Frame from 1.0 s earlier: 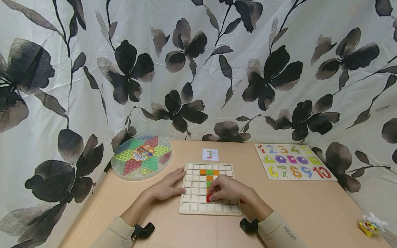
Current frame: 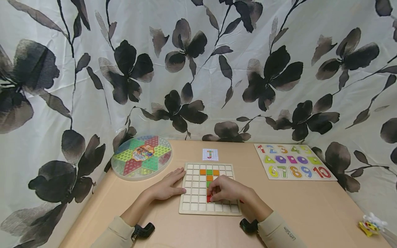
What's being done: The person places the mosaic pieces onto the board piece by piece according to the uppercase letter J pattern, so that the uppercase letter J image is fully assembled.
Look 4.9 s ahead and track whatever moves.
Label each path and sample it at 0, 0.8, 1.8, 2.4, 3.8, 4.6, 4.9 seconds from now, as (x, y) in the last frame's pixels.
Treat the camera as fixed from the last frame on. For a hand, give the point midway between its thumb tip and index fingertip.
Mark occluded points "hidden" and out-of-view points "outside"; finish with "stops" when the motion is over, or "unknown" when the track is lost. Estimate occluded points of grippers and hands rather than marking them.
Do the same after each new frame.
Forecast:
right hand: (208, 201) (217, 187) (240, 190) (242, 197) stops

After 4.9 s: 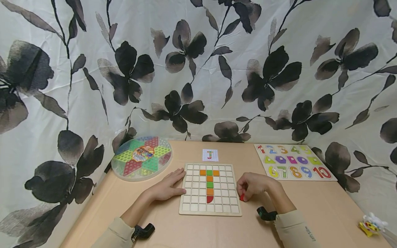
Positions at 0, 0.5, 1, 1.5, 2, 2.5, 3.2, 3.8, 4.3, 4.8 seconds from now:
red quarter-circle mosaic piece: (242, 198) (242, 197) (243, 190) (237, 188) (224, 186) (215, 186) (206, 193) (204, 198) stops
right hand: (243, 200) (242, 200) (241, 194) (234, 190) (221, 186) (212, 187) (202, 193) (200, 198) (198, 201) (199, 201)

